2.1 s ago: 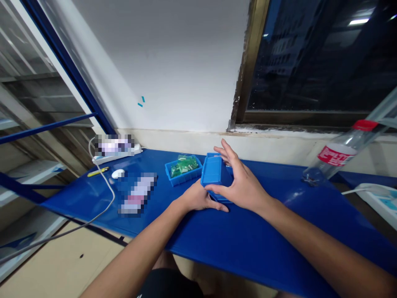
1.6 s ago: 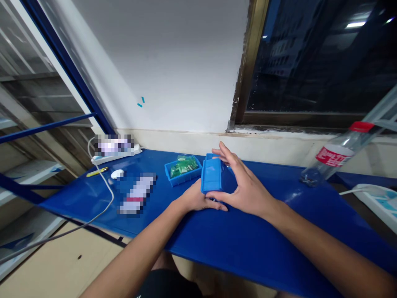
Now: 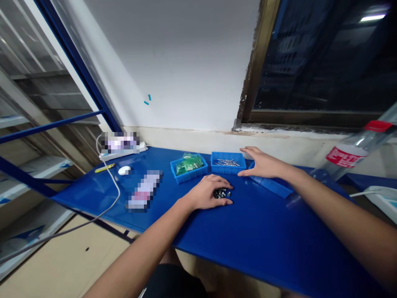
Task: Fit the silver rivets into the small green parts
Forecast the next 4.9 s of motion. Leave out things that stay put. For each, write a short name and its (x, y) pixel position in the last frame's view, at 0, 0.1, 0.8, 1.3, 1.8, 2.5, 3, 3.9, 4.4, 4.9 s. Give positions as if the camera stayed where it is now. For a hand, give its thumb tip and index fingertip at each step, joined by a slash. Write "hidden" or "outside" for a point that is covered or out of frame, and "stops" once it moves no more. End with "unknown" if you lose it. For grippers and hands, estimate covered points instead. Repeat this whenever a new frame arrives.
blue plastic bin: (228, 163) (228, 163) (256, 174) (249, 181) (257, 163) (228, 164) (231, 165) stops
blue plastic bin: (189, 169) (189, 169) (189, 169) (189, 169) (189, 169) (189, 169) (189, 169) (191, 162) (188, 160) (188, 160)
bunch of long silver rivets: (227, 163) (227, 163) (252, 177) (234, 196) stops
left hand: (233, 206)/(234, 192) (232, 206)/(234, 195) (234, 208)/(229, 193) (234, 214)/(232, 173) (234, 214)/(233, 174) (235, 214)/(233, 178) (212, 172)/(216, 168) (194, 170)/(178, 145) (190, 167)/(181, 140) (192, 165)/(182, 141)
right hand: (240, 173)/(238, 149) (237, 174)/(233, 150) (262, 178)/(258, 140) (243, 193)/(242, 144) (257, 168)/(251, 128) (240, 170)/(238, 162) (243, 172)/(237, 168) (217, 160)/(212, 147) (189, 166)/(191, 149) (188, 164)/(185, 152)

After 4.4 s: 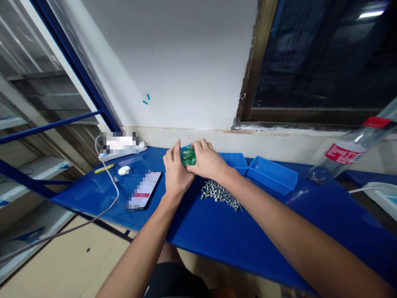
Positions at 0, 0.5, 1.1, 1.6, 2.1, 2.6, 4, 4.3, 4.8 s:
blue plastic bin: (188, 159) (188, 159) (189, 153) (189, 153) (189, 154) (194, 155) (211, 156) (212, 154) (189, 159)
large bunch of green parts: (189, 156) (188, 157) (184, 154) (185, 154) (191, 150) (225, 141) (246, 190) stops
small bunch of green parts: hidden hidden hidden hidden (187, 161) (190, 159) (208, 161) (206, 158) (243, 157)
left hand: (190, 166)/(180, 140) (192, 165)/(182, 140) (191, 162)/(185, 144) (190, 162)/(186, 145) (197, 162)/(184, 139) (196, 165)/(188, 146) (207, 170)/(205, 143) (206, 171)/(206, 148) (192, 162)/(184, 154)
right hand: (189, 165)/(191, 148) (188, 163)/(185, 152) (187, 160)/(185, 147) (190, 157)/(187, 145) (198, 154)/(192, 143) (224, 152)/(225, 138) (211, 163)/(213, 153) (203, 166)/(206, 157) (236, 158)/(237, 159)

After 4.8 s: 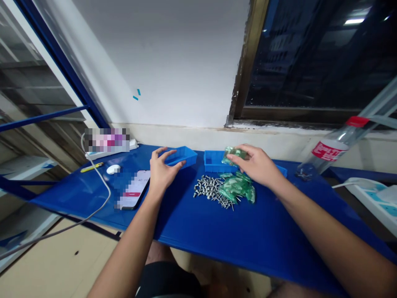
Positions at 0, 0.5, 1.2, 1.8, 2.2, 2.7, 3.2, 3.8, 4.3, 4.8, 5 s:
small bunch of green parts: (234, 156) (231, 175) (231, 177) (231, 177) (231, 177) hidden hidden hidden hidden hidden hidden
right hand: (228, 157)/(229, 157) (229, 174)/(223, 170) (241, 169)/(238, 166) (241, 169)/(237, 163) (239, 170)/(236, 163) (228, 165)/(227, 162) (221, 160)/(225, 156) (229, 168)/(224, 166) (227, 168)/(224, 164) (228, 167)/(225, 166) (225, 169)/(220, 168)

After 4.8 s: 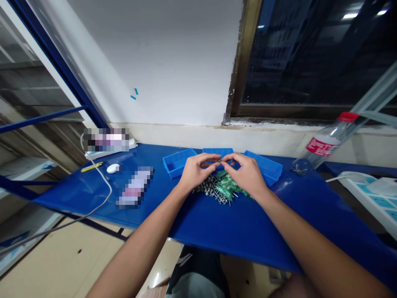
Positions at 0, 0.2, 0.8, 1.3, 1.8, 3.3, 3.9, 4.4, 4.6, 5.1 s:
small translucent green part: hidden hidden (223, 167) (219, 156) (224, 160) (218, 155) hidden hidden hidden hidden
left hand: (218, 165)/(221, 159) (207, 159)/(211, 157) (208, 159)/(210, 153) (218, 163)/(215, 150) (224, 171)/(226, 160) (220, 163)/(217, 155) (211, 157)/(213, 156) (213, 157)/(211, 159) (215, 160)/(214, 162) (214, 157)/(215, 160)
right hand: (224, 163)/(221, 163) (221, 165)/(217, 165) (222, 161)/(220, 164) (220, 163)/(222, 156) (223, 160)/(227, 149) (221, 161)/(223, 158) (228, 157)/(226, 157) (209, 188)/(209, 184) (208, 194)/(208, 189) (209, 190)/(209, 191)

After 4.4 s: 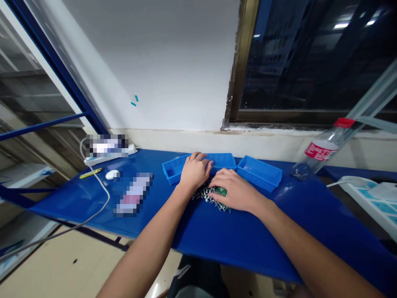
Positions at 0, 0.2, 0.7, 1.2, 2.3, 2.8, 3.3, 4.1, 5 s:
left hand: (213, 163)/(211, 165) (215, 166)/(214, 168) (215, 163)/(215, 166) (215, 164)/(217, 166) (220, 170)/(222, 167) (217, 172)/(221, 169) (221, 170)/(223, 169) (218, 170)/(220, 164) (194, 162)/(187, 171)
right hand: (210, 195)/(210, 190) (208, 200)/(209, 195) (210, 196)/(209, 197) (213, 192)/(212, 193) (224, 171)/(220, 169) (221, 171)/(221, 170) (224, 171)/(220, 169) (222, 171)/(221, 169) (214, 180)/(213, 178)

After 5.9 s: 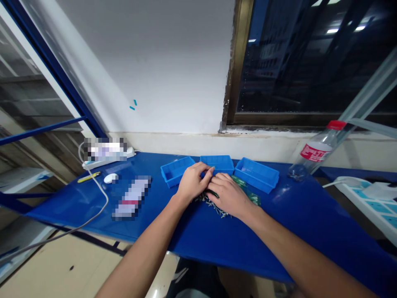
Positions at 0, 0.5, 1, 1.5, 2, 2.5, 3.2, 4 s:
left hand: (213, 169)/(213, 174) (212, 169)/(212, 173) (212, 169)/(211, 173) (213, 170)/(213, 174) (215, 175)/(216, 162) (213, 169)/(210, 160) (212, 171)/(217, 165) (215, 171)/(210, 157)
right hand: (208, 191)/(207, 193) (211, 184)/(212, 187) (211, 183)/(213, 185) (214, 180)/(216, 185) (222, 168)/(215, 168) (215, 173)/(218, 162) (221, 164)/(215, 163) (217, 170)/(217, 168)

